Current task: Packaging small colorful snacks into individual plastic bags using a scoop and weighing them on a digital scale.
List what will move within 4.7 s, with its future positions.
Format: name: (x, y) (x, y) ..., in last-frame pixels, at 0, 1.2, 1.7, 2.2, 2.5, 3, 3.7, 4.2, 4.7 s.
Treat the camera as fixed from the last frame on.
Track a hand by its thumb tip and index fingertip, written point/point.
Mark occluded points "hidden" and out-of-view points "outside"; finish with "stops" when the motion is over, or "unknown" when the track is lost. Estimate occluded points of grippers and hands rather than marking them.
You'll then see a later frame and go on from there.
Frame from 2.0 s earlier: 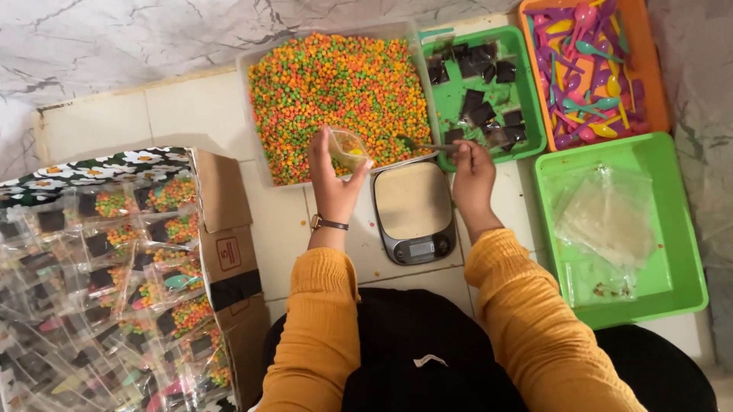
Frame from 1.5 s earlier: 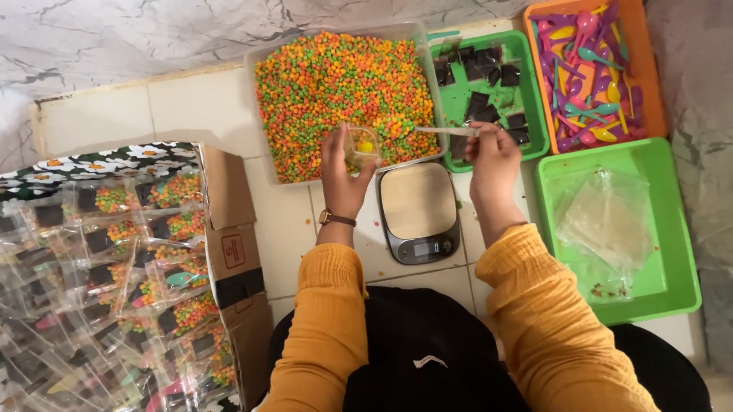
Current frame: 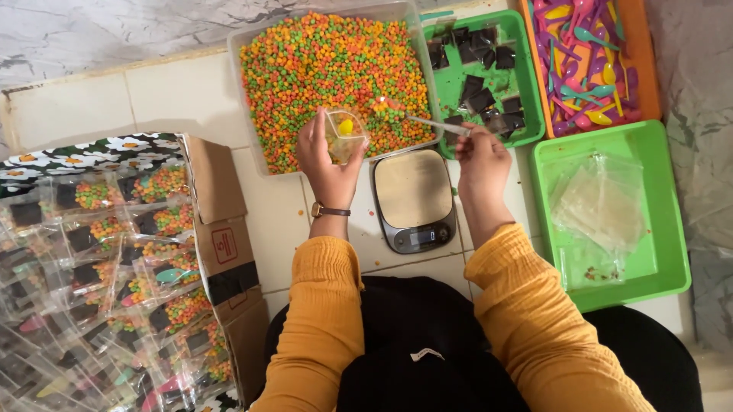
metal spoon: (424, 120) (412, 137) (412, 130) (397, 120) (401, 109) (402, 143) (398, 114) (420, 121) (409, 126)
right hand: (475, 132)/(467, 123) (450, 149)/(444, 142) (459, 142)/(449, 136) (448, 133)/(438, 123) (450, 131)/(441, 117) (437, 150)/(431, 144) (453, 131)/(444, 122) (458, 139)/(452, 130) (458, 141)/(451, 133)

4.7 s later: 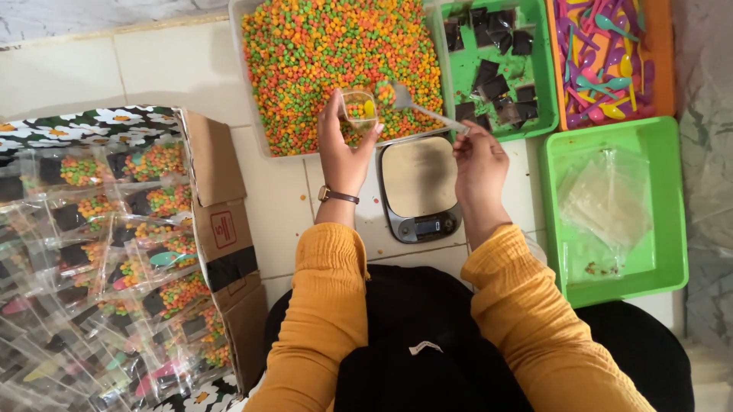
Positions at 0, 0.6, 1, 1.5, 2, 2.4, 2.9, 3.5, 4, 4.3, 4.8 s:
metal spoon: (424, 111) (430, 90) (423, 104) stops
clear plastic bag with yellow spoon: (359, 111) (358, 110) (362, 118) (444, 172) (433, 190) (432, 204) (427, 205) (429, 206) (431, 285) (422, 259) (397, 208)
left hand: (381, 125)/(338, 90) (378, 121)/(340, 89) (387, 130)/(342, 91) (462, 203)/(436, 117) (393, 262)/(378, 196) (366, 233)/(366, 193) (343, 226)/(349, 189) (362, 222)/(360, 193) (414, 247)/(392, 194) (411, 236)/(382, 182) (410, 226)/(374, 166)
right hand: (475, 131)/(468, 121) (484, 120)/(477, 108) (457, 134)/(498, 103) (456, 161)/(454, 154) (463, 166)/(464, 161) (465, 173)/(464, 164) (517, 171)/(513, 167) (453, 179)/(454, 175) (397, 255)/(405, 258) (423, 221)/(419, 214) (469, 55)/(475, 31)

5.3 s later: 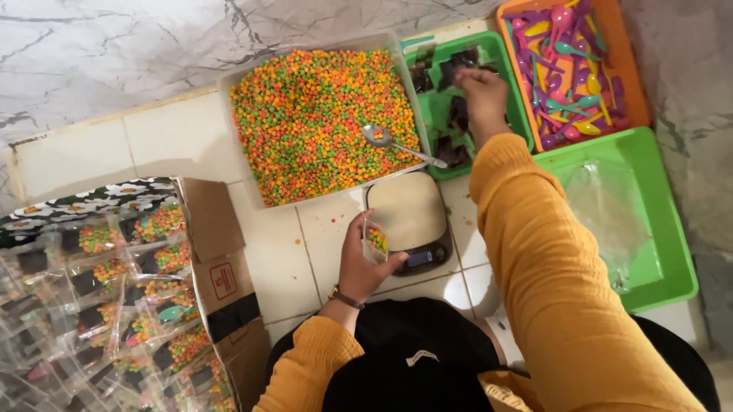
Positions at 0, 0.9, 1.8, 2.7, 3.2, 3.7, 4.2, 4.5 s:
clear plastic bag with yellow spoon: (374, 241) (446, 378) outside outside outside outside outside outside
small dark chocolate packet: (454, 76) (516, 289) outside outside outside outside outside outside
left hand: (404, 256)/(371, 212) (438, 318)/(413, 264) outside/(514, 400) outside outside outside outside outside
right hand: (461, 81)/(459, 74) (532, 285)/(532, 270) outside outside outside outside outside outside

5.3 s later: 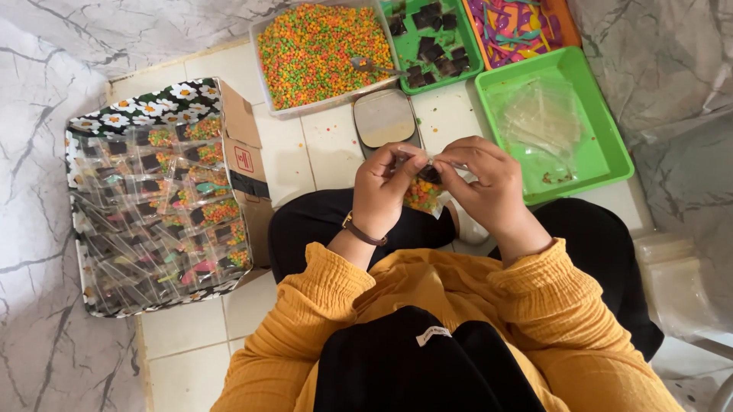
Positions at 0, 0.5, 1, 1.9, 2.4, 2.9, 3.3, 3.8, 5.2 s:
clear plastic bag with yellow spoon: (425, 185) (429, 186) (421, 177) (428, 163) (392, 159) (165, 143) (213, 185) (230, 200) hidden
small dark chocolate packet: (429, 174) (434, 172) (422, 165) (426, 150) (388, 146) (149, 148) hidden hidden hidden
left hand: (425, 157)/(424, 152) (429, 157)/(429, 153) (405, 147)/(407, 148) (411, 148)/(407, 150) (374, 149)/(366, 157) (148, 155)/(136, 151) (205, 200)/(191, 177) (248, 203)/(245, 189) (383, 160)/(391, 161)
right hand: (438, 158)/(436, 159) (442, 154)/(442, 157) (450, 156)/(453, 151) (457, 157)/(475, 106) (397, 189)/(431, 110) (542, 140)/(561, 119) (559, 154)/(576, 142) (547, 152)/(560, 140) (564, 145)/(566, 143)

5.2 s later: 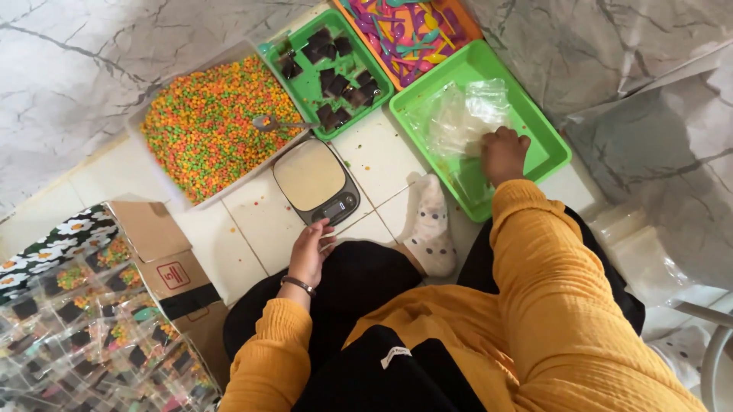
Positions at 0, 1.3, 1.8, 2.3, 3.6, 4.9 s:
clear plastic bag: (481, 112) (385, 299) (377, 294) (351, 257) (320, 191) (298, 195)
left hand: (317, 225)/(325, 220) (428, 312)/(375, 246) (352, 319)/(304, 259) (291, 267)/(273, 249) (335, 204)/(311, 177) (322, 194)/(283, 172)
right hand: (484, 146)/(486, 142) (433, 318)/(402, 290) (405, 292)/(406, 288) (406, 261)/(409, 254) (404, 74)/(411, 75) (312, 187)/(310, 178)

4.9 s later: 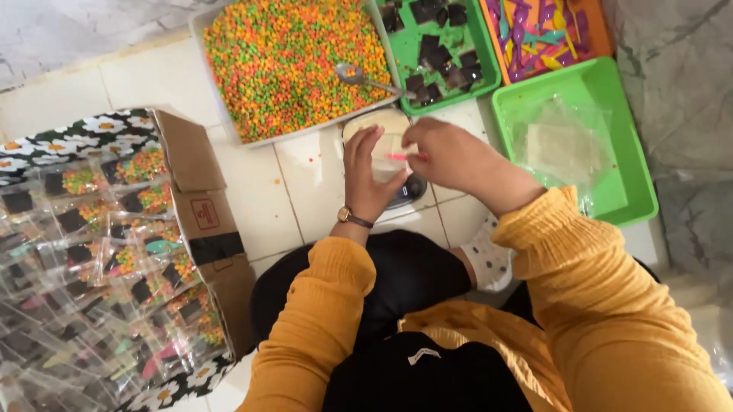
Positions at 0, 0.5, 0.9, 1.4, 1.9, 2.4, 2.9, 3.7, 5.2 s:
metal spoon: (373, 82) (373, 82) (389, 78) (375, 8) (388, 69) (384, 68) (354, 60) (380, 88) (375, 72)
clear plastic bag: (387, 160) (344, 136) (313, 100) (319, 97) (322, 95) (331, 95) (336, 94) (321, 87) (318, 83)
small pink plastic spoon: (399, 157) (350, 137) (314, 101) (324, 98) (325, 95) (330, 90) (325, 86) (318, 80) (318, 78)
left hand: (411, 168)/(383, 130) (377, 141)/(339, 117) (338, 107)/(291, 76) (347, 112)/(298, 76) (349, 106)/(301, 71) (357, 108)/(315, 69) (353, 102)/(320, 63) (348, 90)/(302, 58) (344, 90)/(297, 59)
right hand: (412, 159)/(411, 148) (427, 129)/(441, 92) (424, 85)/(428, 81) (392, 34)/(385, 19) (416, 87)/(407, 81) (431, 81)/(420, 76) (383, 84)/(371, 73) (411, 99)/(403, 95) (414, 88)/(405, 82)

